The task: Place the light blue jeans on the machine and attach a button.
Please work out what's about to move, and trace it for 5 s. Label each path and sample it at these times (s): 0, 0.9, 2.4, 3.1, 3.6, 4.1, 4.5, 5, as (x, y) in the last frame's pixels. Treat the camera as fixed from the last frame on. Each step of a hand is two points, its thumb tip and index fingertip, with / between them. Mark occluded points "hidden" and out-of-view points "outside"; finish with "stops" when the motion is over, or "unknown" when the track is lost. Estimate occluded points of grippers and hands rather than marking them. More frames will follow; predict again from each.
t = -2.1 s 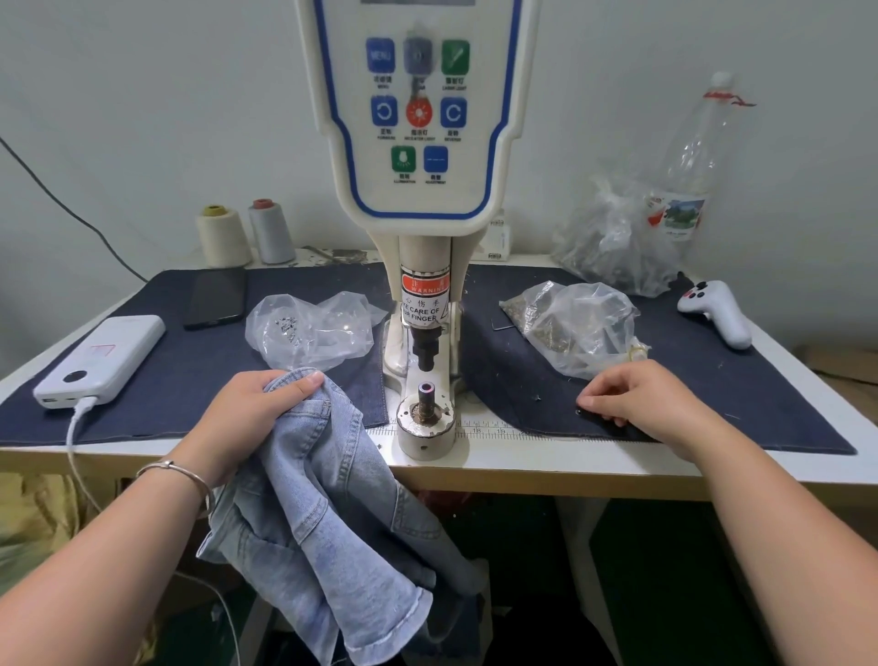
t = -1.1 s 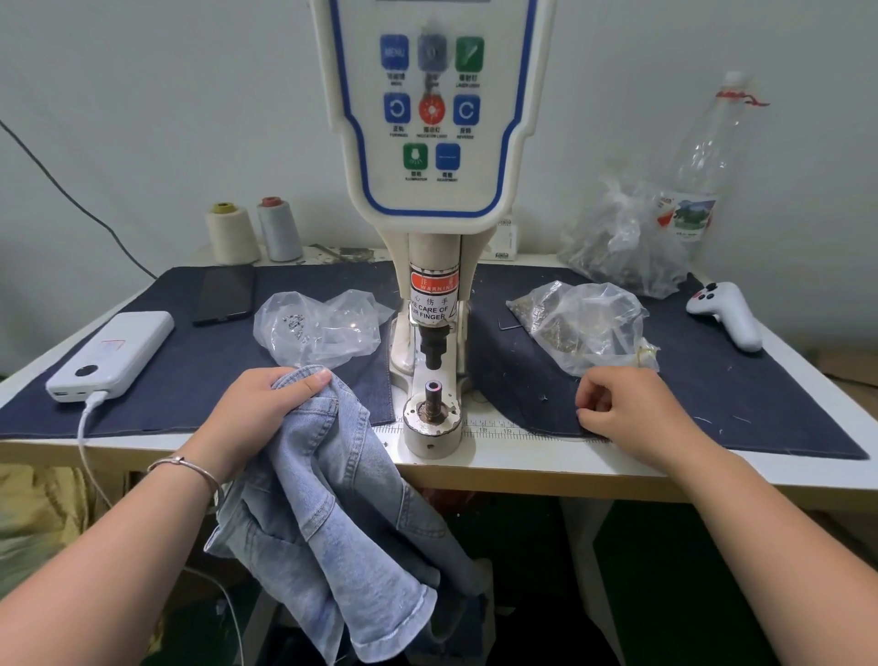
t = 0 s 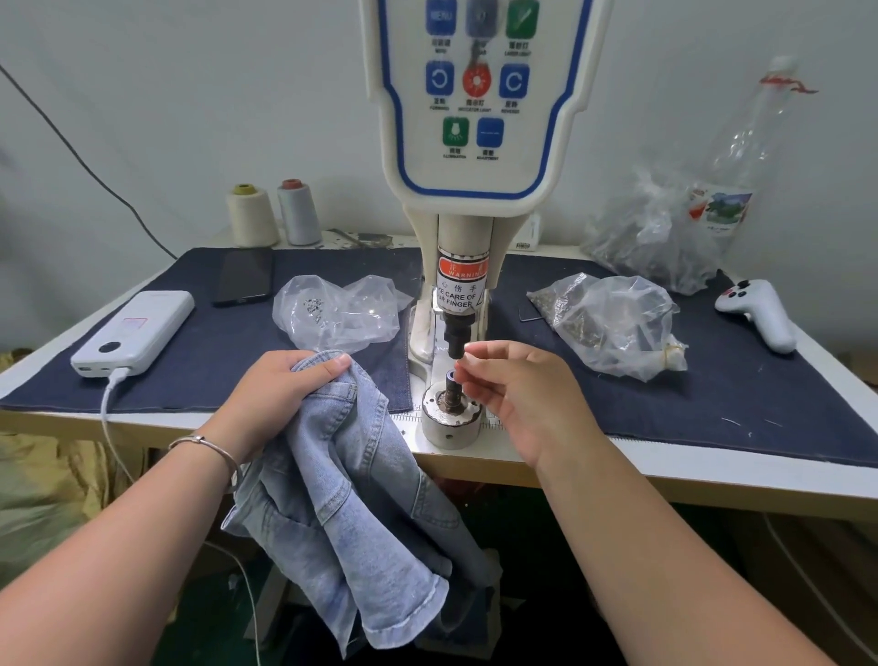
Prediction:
light blue jeans: (350, 501) (351, 502) (354, 499) (351, 501) (351, 499) (351, 500) (342, 509) (346, 622)
left hand: (349, 355)/(320, 392) (351, 355)/(322, 392) (349, 356)/(320, 393) (348, 354)/(324, 391) (348, 353)/(326, 390) (348, 354)/(326, 390) (345, 357)/(331, 395) (393, 500)/(414, 497)
right hand: (459, 366)/(460, 352) (472, 367)/(474, 352) (559, 387)/(559, 389) (480, 353)/(485, 357) (452, 366)/(460, 368) (452, 368)/(458, 371) (505, 375)/(496, 372) (394, 632)/(363, 487)

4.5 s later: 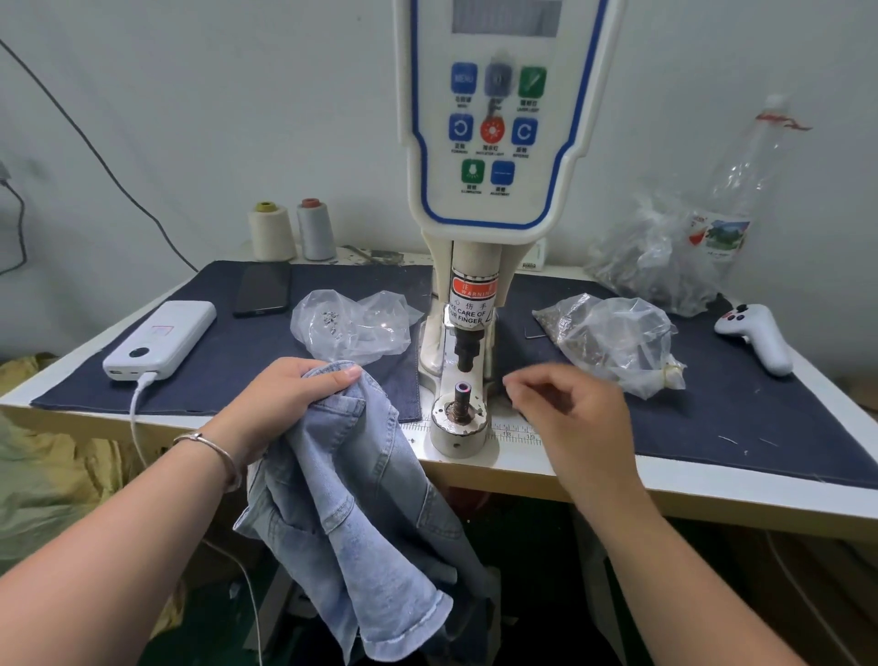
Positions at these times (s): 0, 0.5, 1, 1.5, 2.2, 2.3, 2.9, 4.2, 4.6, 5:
light blue jeans: (354, 511) (364, 603) (478, 559) (476, 493) (468, 498) (468, 497) (467, 503) (466, 510) (469, 509) (468, 502)
left hand: (361, 367)/(345, 403) (412, 490)/(426, 495) (409, 488)/(435, 469) (419, 341)/(415, 375) (426, 362)/(399, 396) (425, 363)/(401, 398) (419, 373)/(426, 369) (408, 377)/(410, 390) stops
right hand: (510, 387)/(502, 384) (407, 615)/(379, 484) (526, 445)/(485, 457) (498, 344)/(491, 370) (492, 364)/(508, 393) (494, 365)/(499, 385) (519, 381)/(534, 410) (518, 378)/(526, 393) (520, 377)/(522, 392) (524, 378)/(527, 402)

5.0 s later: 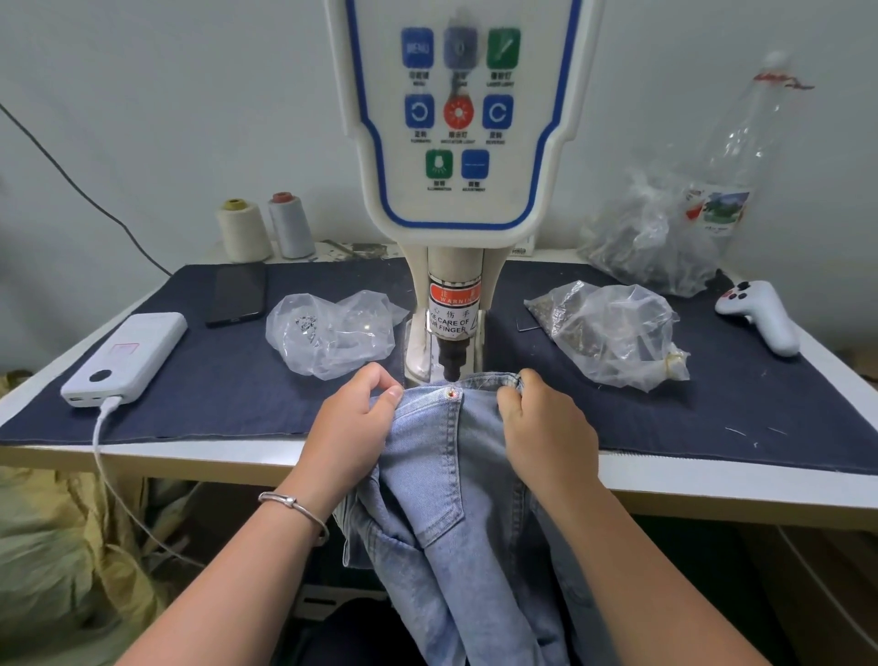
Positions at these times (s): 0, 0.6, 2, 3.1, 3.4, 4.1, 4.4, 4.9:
light blue jeans: (464, 519) (462, 524) outside (323, 533) (346, 505) stops
left hand: (393, 384)/(395, 402) (383, 371)/(394, 377) outside/(415, 631) (320, 420)/(333, 415) (344, 381)/(341, 398) (350, 401)/(339, 415) stops
right hand: (517, 380)/(521, 408) (497, 363)/(512, 398) (449, 599)/(415, 515) (648, 372)/(625, 363) (605, 346)/(597, 352) (601, 351)/(598, 351) (608, 348)/(602, 353) (614, 349)/(609, 356)

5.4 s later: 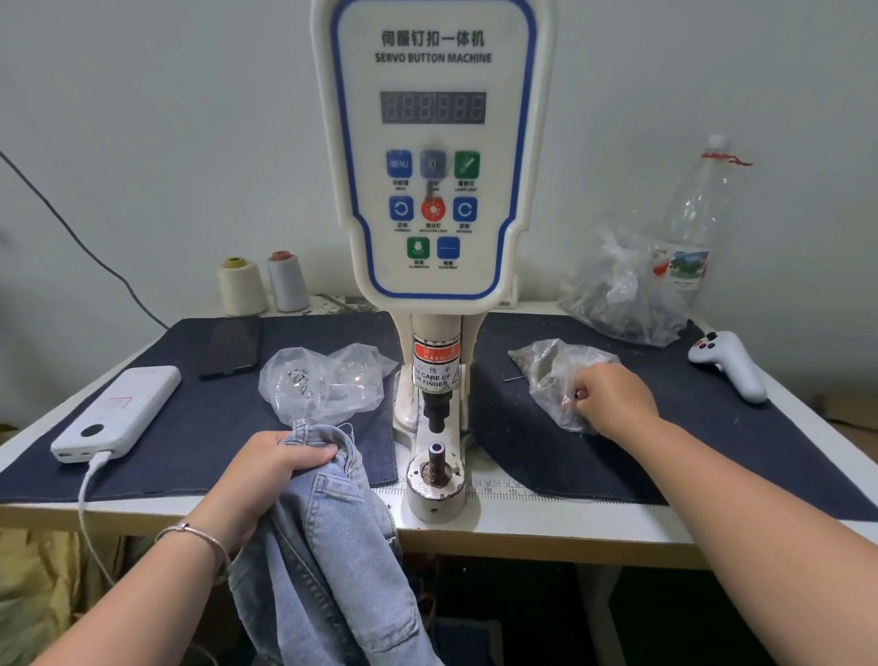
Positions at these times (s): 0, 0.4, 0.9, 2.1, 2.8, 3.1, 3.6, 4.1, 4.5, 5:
light blue jeans: (329, 552) (329, 551) (325, 550) (329, 565) (327, 564) (326, 559) (325, 543) (337, 576) stops
right hand: (586, 397)/(579, 404) (578, 395)/(574, 395) (592, 395)/(588, 399) (560, 458)/(545, 459) (542, 465)/(539, 468) (555, 463)/(551, 465) (563, 452)/(554, 448) (556, 473)/(552, 465) (548, 470)/(551, 472) (556, 464)/(556, 469)

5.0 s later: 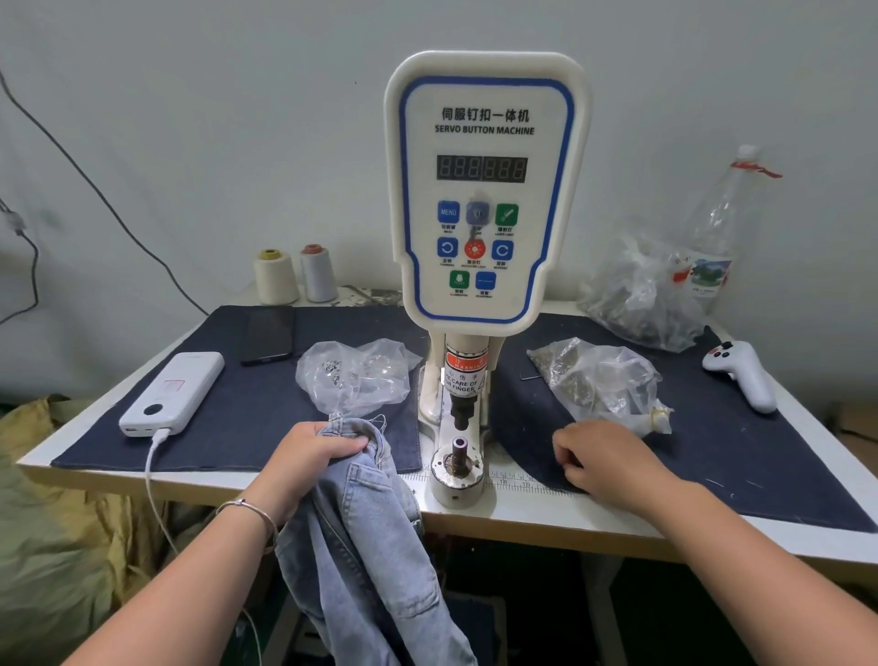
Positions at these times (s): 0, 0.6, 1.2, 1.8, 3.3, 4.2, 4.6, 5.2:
light blue jeans: (364, 547) (368, 556) (368, 559) (365, 559) (349, 552) stops
right hand: (567, 461)/(567, 466) (472, 436)/(481, 428) (464, 433)/(470, 426) (465, 430)/(473, 428) (349, 367)/(350, 360) (356, 366)/(353, 355) (349, 365)/(348, 353) (348, 366)/(348, 357)

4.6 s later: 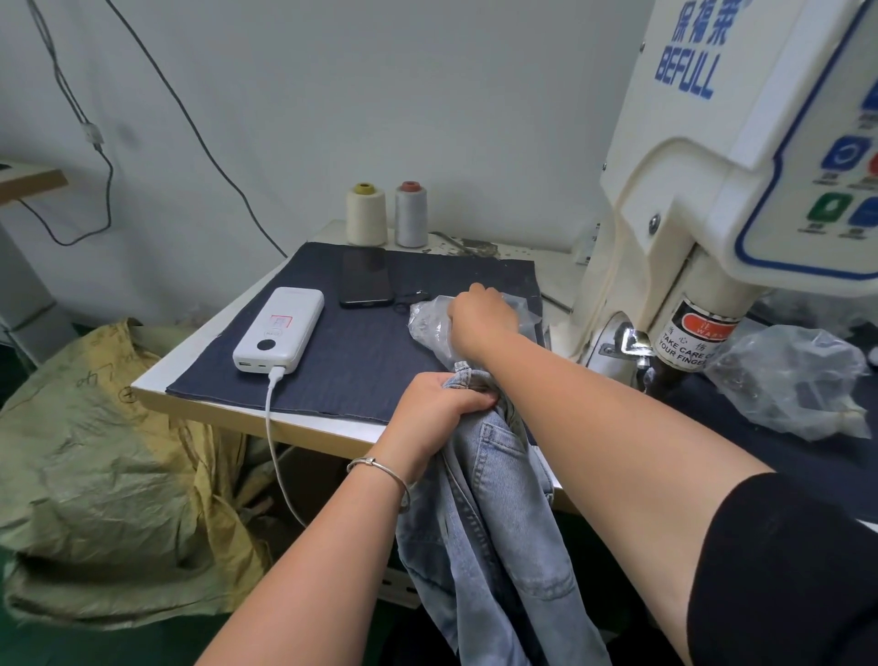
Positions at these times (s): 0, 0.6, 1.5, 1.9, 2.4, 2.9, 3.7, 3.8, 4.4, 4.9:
light blue jeans: (491, 522) (491, 520) (489, 525) (490, 521) (498, 530) (505, 536) (501, 536) (502, 535) (501, 536) (623, 627)
left hand: (492, 400)/(497, 403) (491, 398)/(492, 402) (490, 398)/(491, 402) (488, 401)/(492, 403) (484, 401)/(498, 402) (496, 400)/(499, 403) (493, 400)/(496, 402) (494, 400)/(497, 402) (486, 401)/(498, 406) (667, 523)/(638, 505)
right hand: (465, 319)/(460, 305) (463, 320)/(458, 309) (497, 304)/(478, 311) (482, 309)/(467, 315) (642, 506)/(659, 522) (644, 415)/(668, 421) (634, 419)/(667, 424) (634, 419)/(671, 425) (700, 448)/(723, 447) (745, 633)/(719, 490)

